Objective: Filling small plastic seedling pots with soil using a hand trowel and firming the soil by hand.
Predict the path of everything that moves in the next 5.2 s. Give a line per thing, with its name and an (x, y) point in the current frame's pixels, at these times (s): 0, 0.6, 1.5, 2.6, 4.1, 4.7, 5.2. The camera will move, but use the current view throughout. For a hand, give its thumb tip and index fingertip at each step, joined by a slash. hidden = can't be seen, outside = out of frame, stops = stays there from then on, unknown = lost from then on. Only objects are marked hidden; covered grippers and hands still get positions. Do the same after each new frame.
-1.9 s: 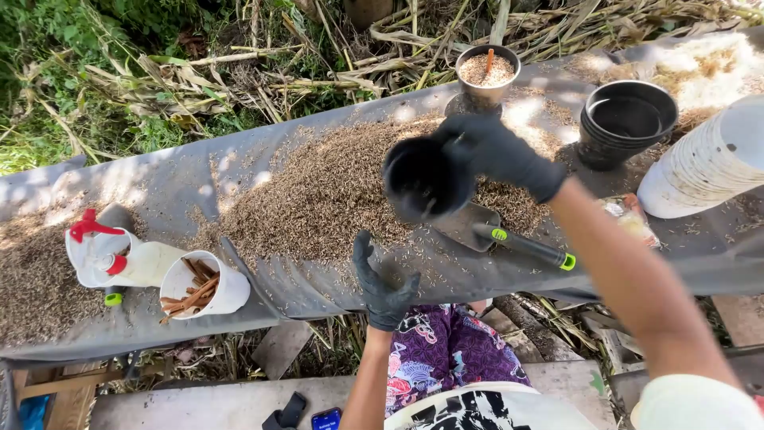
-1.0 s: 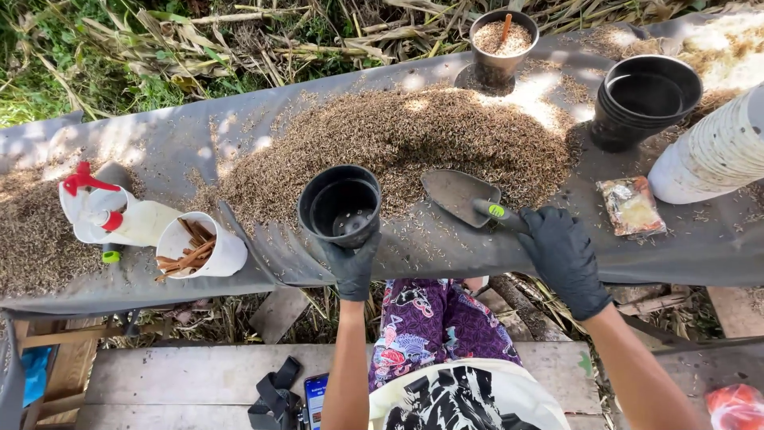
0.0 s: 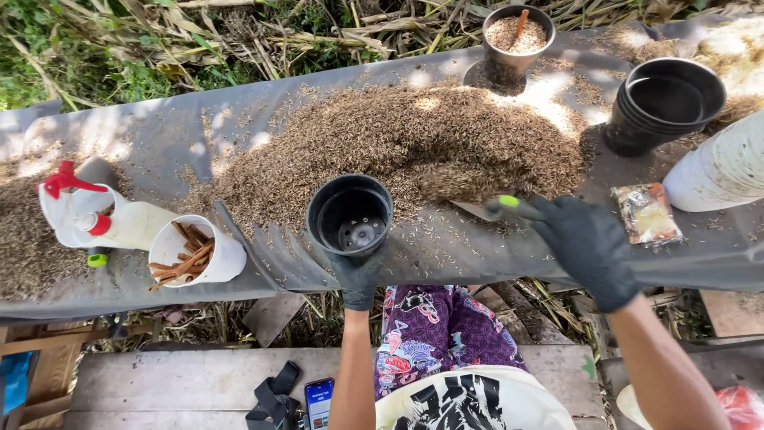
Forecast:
black plastic seedling pot: (350, 216) (336, 230) (397, 225) (318, 222) (407, 228) (399, 225) (372, 226)
hand trowel with black and green handle: (504, 203) (468, 197) (499, 184) (473, 237) (468, 209) (551, 173) (564, 231)
left hand: (349, 240)/(336, 216) (373, 258)/(348, 239) (414, 256)/(359, 214) (302, 249)/(317, 218) (432, 257)/(374, 217) (428, 249)/(367, 213) (404, 251)/(343, 221)
right hand: (528, 219)/(533, 201) (491, 208)/(499, 197) (543, 182)/(531, 157) (533, 247)/(493, 236) (526, 183)/(486, 176) (600, 190)/(603, 159) (629, 240)/(586, 233)

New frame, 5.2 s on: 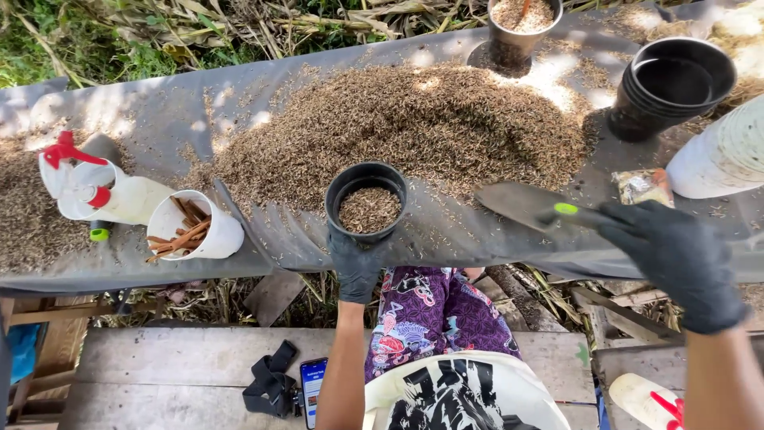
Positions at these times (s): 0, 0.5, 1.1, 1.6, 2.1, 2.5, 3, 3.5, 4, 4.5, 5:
black plastic seedling pot: (366, 203) (374, 209) (375, 215) (386, 212) (385, 205) (339, 198) (352, 212) (341, 218) (358, 215) (386, 209) (373, 206)
hand trowel with black and green handle: (559, 210) (472, 174) (493, 170) (460, 188) (474, 148) (495, 211) (457, 163) (452, 177) (476, 173) (454, 179) (528, 193)
left hand: (398, 229)/(337, 197) (413, 231)/(346, 201) (406, 242)/(332, 210) (421, 235)/(348, 197) (415, 231)/(345, 195) (375, 221)/(302, 193) (385, 238)/(309, 209) (356, 239)/(308, 210) (389, 243)/(323, 209) (415, 233)/(350, 188) (396, 232)/(334, 195)
right hand: (626, 224)/(583, 215) (494, 195)/(510, 181) (533, 188)/(535, 161) (510, 184)/(494, 159) (517, 157)/(516, 140) (537, 216)/(520, 202) (495, 181)/(496, 160) (474, 187)/(478, 180) (510, 185)/(515, 164) (505, 184)/(516, 173) (576, 208)/(564, 189)

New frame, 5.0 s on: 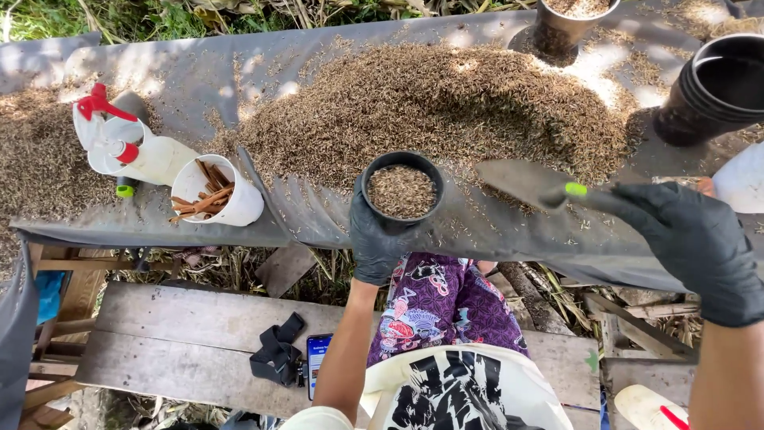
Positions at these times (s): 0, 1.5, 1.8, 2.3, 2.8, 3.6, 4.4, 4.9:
black plastic seedling pot: (402, 189) (417, 193) (411, 186) (380, 184) (399, 193) (442, 190) (448, 191) (448, 191)
hand trowel with black and green handle: (566, 190) (518, 160) (550, 170) (489, 185) (524, 166) (571, 184) (514, 174) (527, 162)
left hand: (423, 218)/(364, 173) (441, 223)/(373, 179) (436, 219)/(367, 174) (410, 208)/(332, 192) (425, 222)/(359, 183) (457, 221)/(393, 171) (390, 255)/(388, 267) (377, 290)/(381, 294)
right hand: (617, 211)/(606, 189) (572, 178)/(571, 165) (595, 201)/(608, 180) (517, 197)/(523, 200) (565, 191)/(578, 166) (618, 223)/(630, 204) (538, 201)/(544, 188) (561, 193)/(575, 168)

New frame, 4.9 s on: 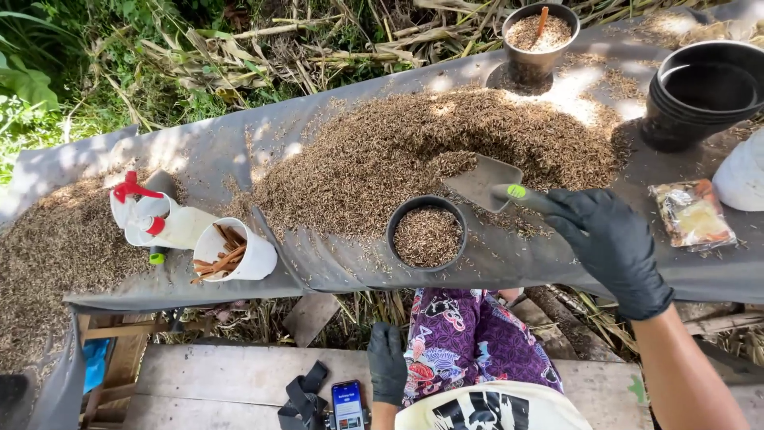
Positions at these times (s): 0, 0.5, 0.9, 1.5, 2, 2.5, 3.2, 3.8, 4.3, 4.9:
hand trowel with black and green handle: (510, 191) (500, 209) stops
left hand: (389, 330)/(394, 334) (391, 318)/(376, 295) (459, 267)/(378, 205) (450, 249)/(386, 189) (449, 262)/(407, 205) (452, 273)/(439, 221) (435, 278)/(423, 245) (444, 258)/(434, 214) (422, 275)/(413, 248) (425, 267)/(413, 232)
right hand: (547, 217)/(556, 191) (563, 230)/(556, 211) (542, 230)/(554, 212) (536, 231)/(545, 214) (535, 230)/(546, 214) (532, 229)/(543, 212) (534, 230)/(545, 213) (533, 231)/(544, 213) (535, 228)/(546, 209) (418, 271)/(420, 234)

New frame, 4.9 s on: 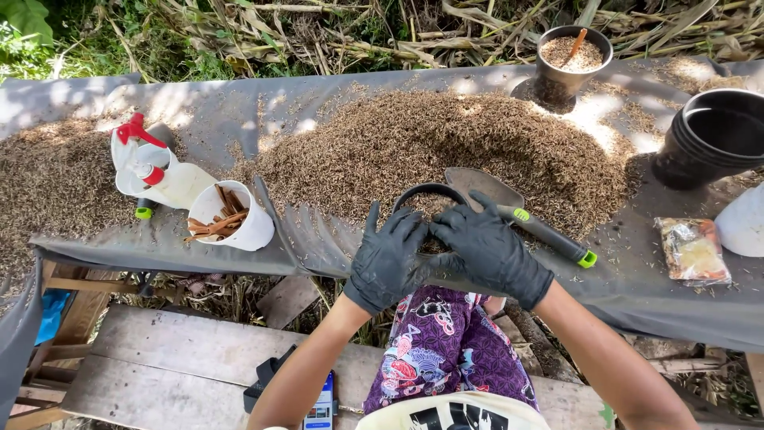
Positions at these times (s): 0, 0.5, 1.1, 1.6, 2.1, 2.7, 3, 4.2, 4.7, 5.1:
left hand: (436, 262)/(427, 226) (442, 267)/(428, 239) (435, 268)/(429, 216) (443, 274)/(434, 238) (436, 260)/(429, 229) (441, 254)/(430, 220) (439, 247)/(430, 219) (426, 258)/(422, 239) (433, 265)/(427, 235) (435, 263)/(430, 232)
right hand: (428, 265)/(434, 229) (428, 251)/(428, 217) (435, 257)/(443, 230) (440, 268)/(448, 243) (439, 268)/(439, 229) (439, 272)/(433, 216) (443, 257)/(426, 217) (437, 261)/(439, 234) (440, 264)/(444, 226) (450, 269)/(454, 222)

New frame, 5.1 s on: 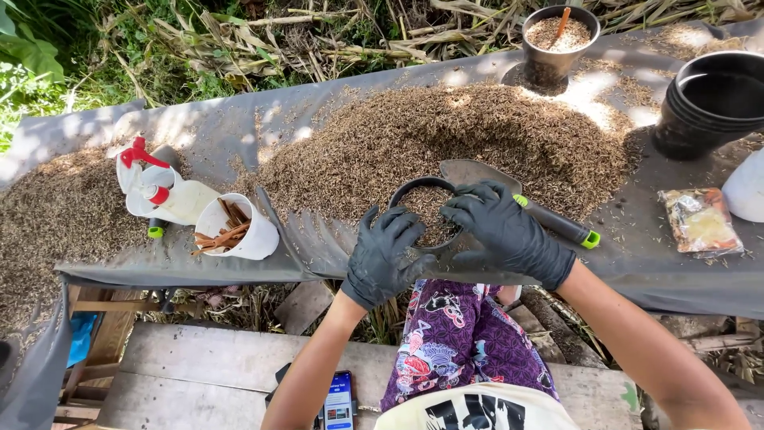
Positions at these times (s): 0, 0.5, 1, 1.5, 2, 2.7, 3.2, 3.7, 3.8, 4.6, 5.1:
left hand: (433, 257)/(427, 228) (440, 226)/(429, 217) (435, 224)/(430, 216) (440, 222)/(431, 217) (426, 214)/(427, 207) (435, 220)/(428, 215) (437, 216)/(431, 210) (418, 209)/(422, 204) (419, 208)/(424, 204) (414, 212)/(424, 203) (410, 214)/(423, 200)
right hand: (452, 263)/(452, 216) (481, 266)/(496, 210) (482, 261)/(491, 216) (487, 259)/(493, 226) (489, 258)/(495, 227) (492, 250)/(497, 226) stops

